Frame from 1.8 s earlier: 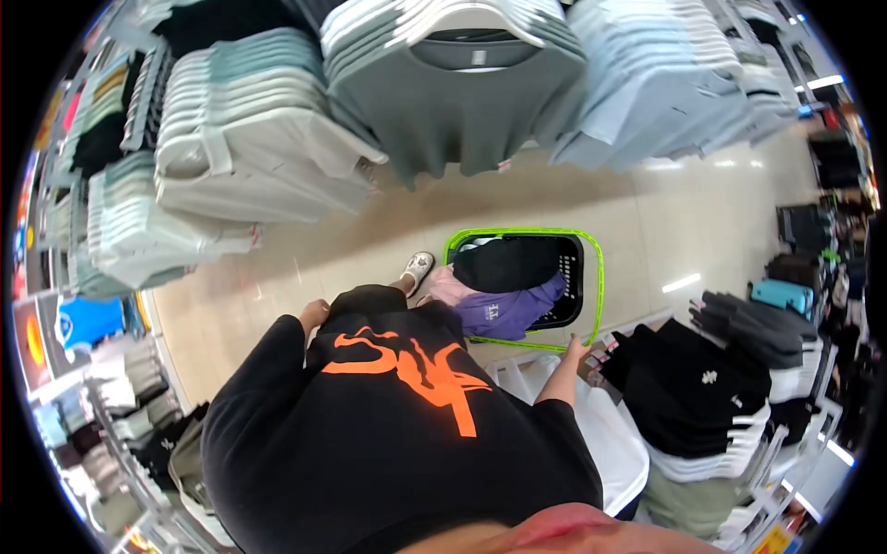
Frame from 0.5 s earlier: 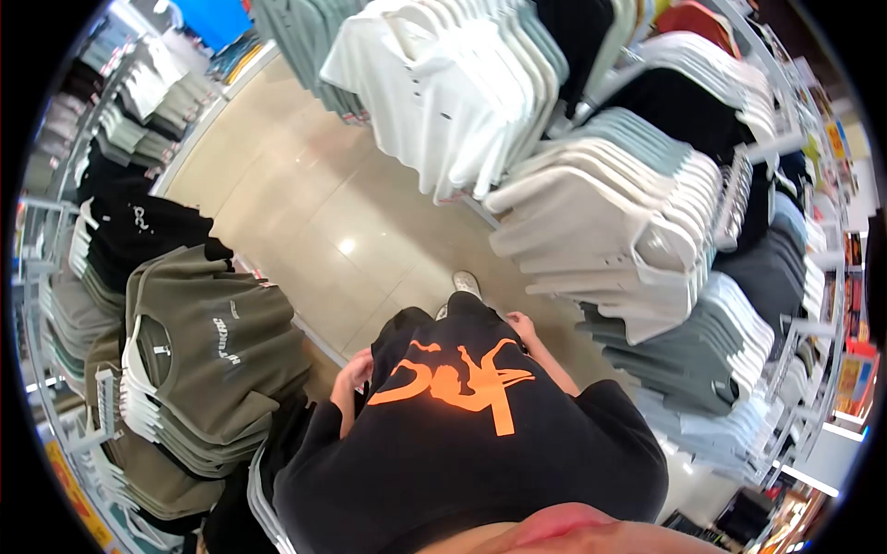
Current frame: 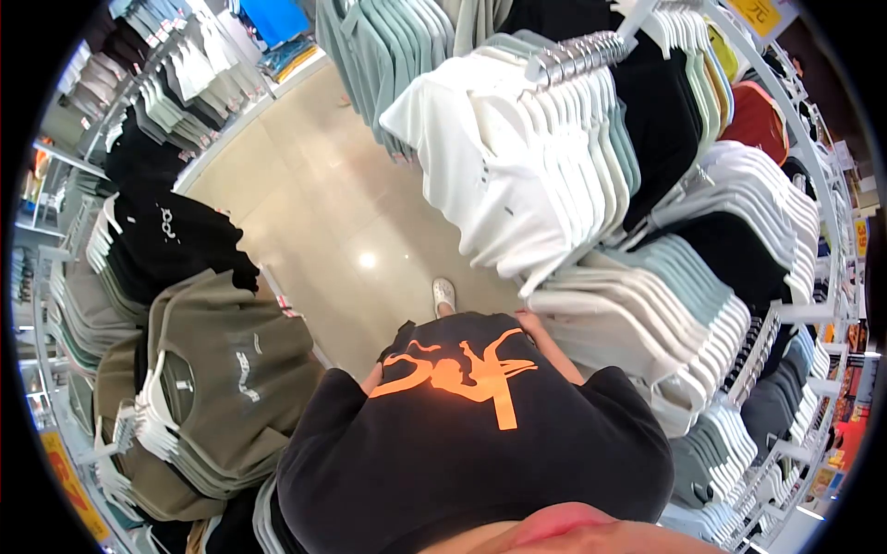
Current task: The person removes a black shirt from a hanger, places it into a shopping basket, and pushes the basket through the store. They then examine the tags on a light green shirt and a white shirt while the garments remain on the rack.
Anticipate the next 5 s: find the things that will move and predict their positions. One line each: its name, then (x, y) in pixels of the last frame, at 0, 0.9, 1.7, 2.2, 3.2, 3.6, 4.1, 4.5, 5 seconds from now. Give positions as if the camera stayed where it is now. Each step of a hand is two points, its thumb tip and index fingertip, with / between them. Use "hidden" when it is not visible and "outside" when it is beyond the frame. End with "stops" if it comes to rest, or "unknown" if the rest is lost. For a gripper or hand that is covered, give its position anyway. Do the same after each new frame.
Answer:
light green polo shirt: (340, 62) (340, 62) (340, 62) (358, 48) (343, 50) (339, 45) (324, 34) (322, 24) (317, 2)
left hand: (406, 347)/(407, 344) (342, 290)/(342, 293) (305, 74)/(310, 74) (346, 17)/(346, 15) (322, 21)/(327, 20) (318, 21)/(324, 21) (310, 20)/(322, 17) (317, 17)/(330, 6) (303, 20)/(309, 22)
right hand: (514, 313)/(512, 315) (469, 231)/(473, 236) (330, 16)/(329, 6) (344, 10)/(352, 12) (338, 27)/(340, 29) (337, 26)/(339, 32) (321, 24)/(327, 25) (331, 15)/(334, 16) (315, 1)/(318, 1)

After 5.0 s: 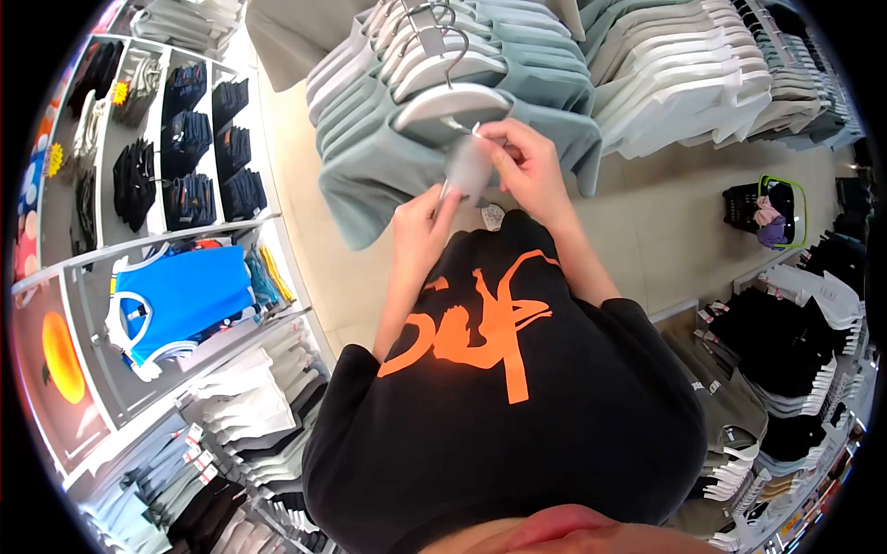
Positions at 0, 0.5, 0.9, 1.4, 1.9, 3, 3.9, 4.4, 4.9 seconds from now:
light green polo shirt: (443, 166) (443, 166) (443, 166) (443, 166) (443, 166) (443, 166) (451, 150) (461, 166) (475, 187)
white product hang tag: (468, 169) (524, 192) (514, 194) (507, 196) (511, 203) (520, 214) (449, 141) hidden hidden
left hand: (455, 197)/(455, 187) (500, 209)/(520, 195) (517, 224)/(496, 172) (510, 248)/(500, 184) (513, 252)/(507, 186) (523, 264)/(521, 207) (454, 176)/(446, 157) (456, 174)/(449, 163) (424, 233)/(423, 219)
right hand: (487, 146)/(483, 140) (516, 133)/(503, 139) (506, 131)/(507, 153) (551, 129)/(470, 120) (572, 143)/(470, 134) (566, 151)/(470, 148) (449, 144)/(463, 128) (515, 155)/(511, 146) (526, 176)/(537, 155)

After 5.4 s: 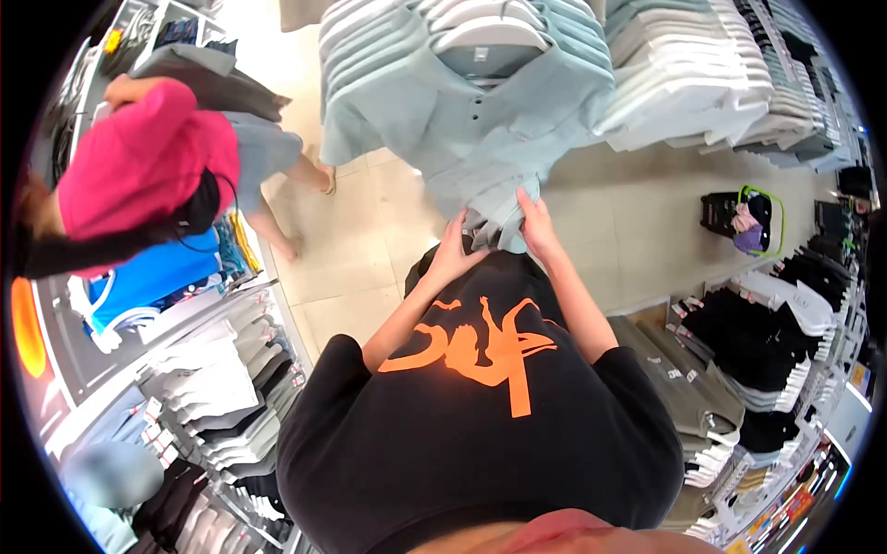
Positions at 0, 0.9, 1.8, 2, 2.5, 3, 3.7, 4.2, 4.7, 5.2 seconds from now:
light green polo shirt: (474, 138) (632, 438) (638, 432) (582, 320) (516, 205) (477, 120) (466, 95) (477, 103) (475, 102) (462, 106)
red and white price tag: hidden (619, 371) (610, 383) (594, 336) (541, 279) (498, 202) hidden hidden hidden hidden
left hand: (483, 247)/(465, 212) (672, 387)/(661, 389) (634, 382)/(624, 392) (580, 341)/(569, 347) (528, 265)/(528, 267) (478, 162)/(475, 147) (487, 103)/(484, 84) (492, 113)/(489, 105) (485, 113)/(486, 107) (481, 117)/(483, 107)
right hand: (520, 192)/(508, 188) (653, 395)/(653, 374) (649, 398)/(653, 394) (619, 341)/(622, 340) (557, 271)/(567, 279) (530, 203)/(537, 206) (498, 98)/(501, 87) (503, 118)/(505, 111) (501, 122)/(500, 114) (492, 124)/(496, 113)

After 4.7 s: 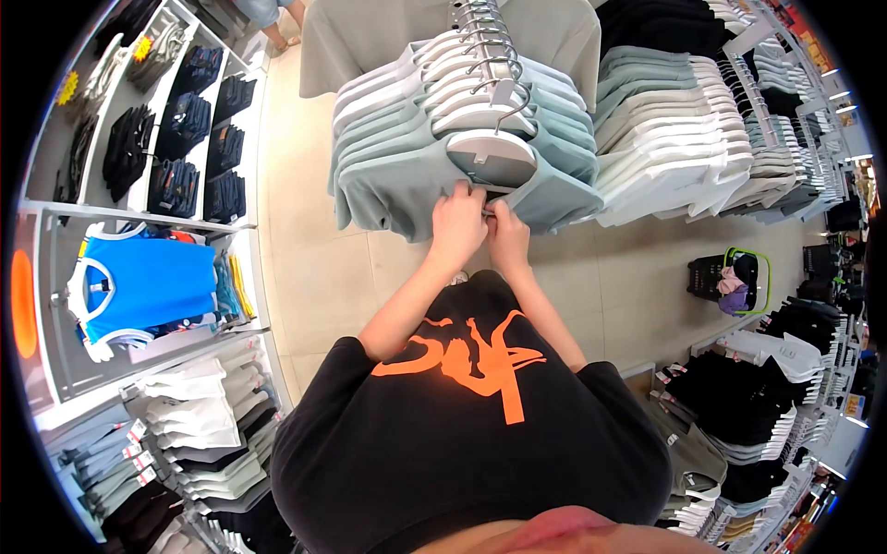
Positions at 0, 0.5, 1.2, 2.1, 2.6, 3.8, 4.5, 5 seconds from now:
light green polo shirt: (468, 197) (457, 201) (447, 201) (421, 205) (407, 206) (404, 230) (411, 207) (418, 203)
left hand: (477, 210)/(478, 204) (473, 213)/(475, 204) (479, 228)/(475, 219) (434, 224)/(400, 206) (410, 217)/(397, 214) (362, 218)/(382, 214) (367, 185)/(397, 175) (361, 178)/(387, 162)
right hand: (491, 216)/(490, 209) (482, 218)/(487, 208) (491, 227)/(487, 226) (443, 164)/(428, 173) (421, 201)/(414, 194) (442, 246)/(445, 243) (454, 210)/(456, 214) (468, 221)/(448, 219)

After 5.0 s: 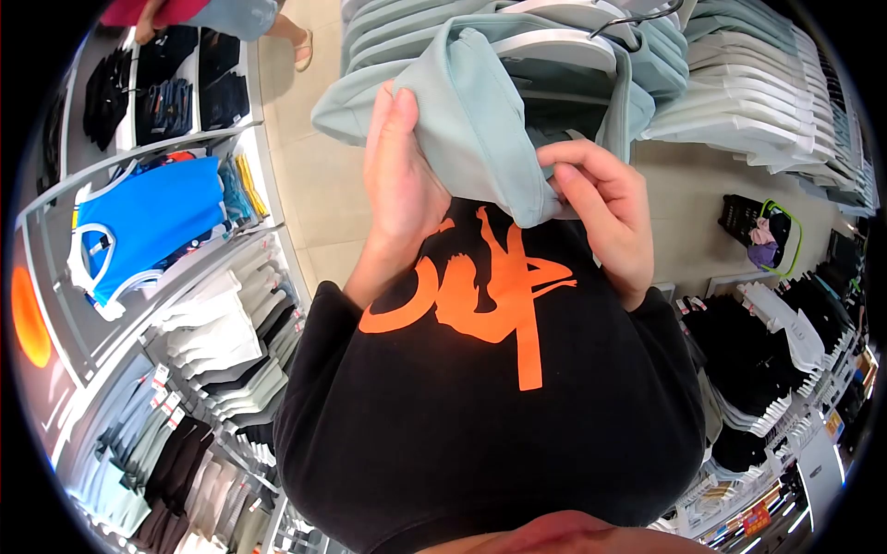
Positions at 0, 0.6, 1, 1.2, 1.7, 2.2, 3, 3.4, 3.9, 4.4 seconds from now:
light green polo shirt: (485, 132) (495, 135) (493, 126) (495, 114) (537, 131) (551, 129) (557, 131) (536, 134) (515, 152) (480, 177)
left hand: (391, 92)/(432, 63) (401, 88)/(443, 64) (452, 96)/(463, 87) (503, 122)/(500, 120) (503, 105)/(529, 70) (508, 126)/(558, 69) (514, 115)/(563, 71) (469, 136)/(474, 73) (371, 166)/(361, 151) (376, 213)/(359, 192)
right hand: (562, 171)/(533, 163) (591, 171)/(556, 148) (508, 225)/(521, 115) (495, 185)/(503, 120) (599, 158)/(556, 107) (595, 170)/(554, 115) (598, 184)/(565, 126) (618, 212)/(588, 143) (653, 180)/(606, 121) (652, 153)/(612, 114)

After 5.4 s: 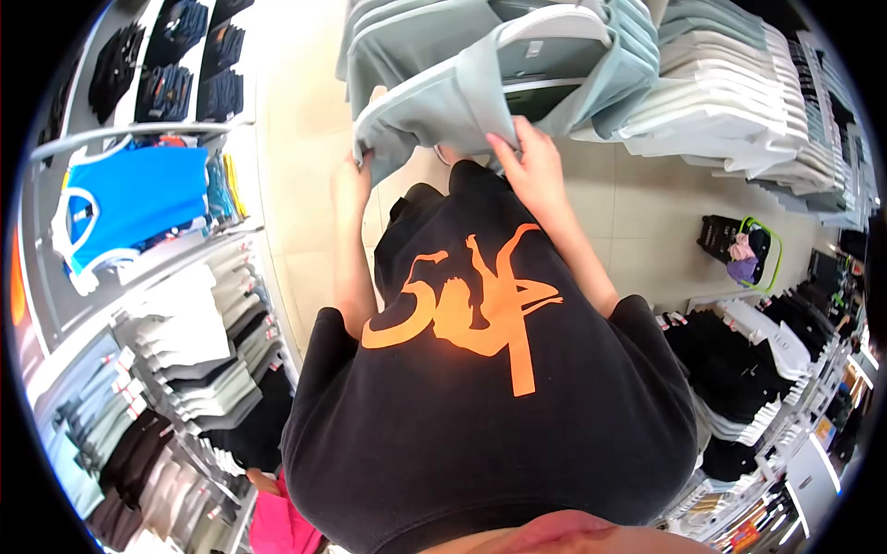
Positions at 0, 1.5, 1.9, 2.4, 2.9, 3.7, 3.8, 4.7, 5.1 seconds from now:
light green polo shirt: (485, 108) (510, 89) (517, 80) (521, 90) (539, 103) (539, 109) (542, 108) (531, 106) (530, 109)
left hand: (374, 153)/(366, 151) (523, 92)/(509, 81) (520, 81)/(511, 71) (519, 91)/(513, 80) (549, 127)/(540, 123) (540, 133)/(533, 133) (546, 131)/(540, 130) (544, 128)/(537, 125) (543, 141)/(533, 137)
right hand: (494, 140)/(503, 126) (541, 145)/(539, 117) (543, 144)/(539, 119) (558, 138)/(556, 114) (560, 132)/(562, 121) (566, 136)/(571, 130) (568, 134)/(574, 130) (549, 140)/(552, 135) (553, 135)/(552, 131)

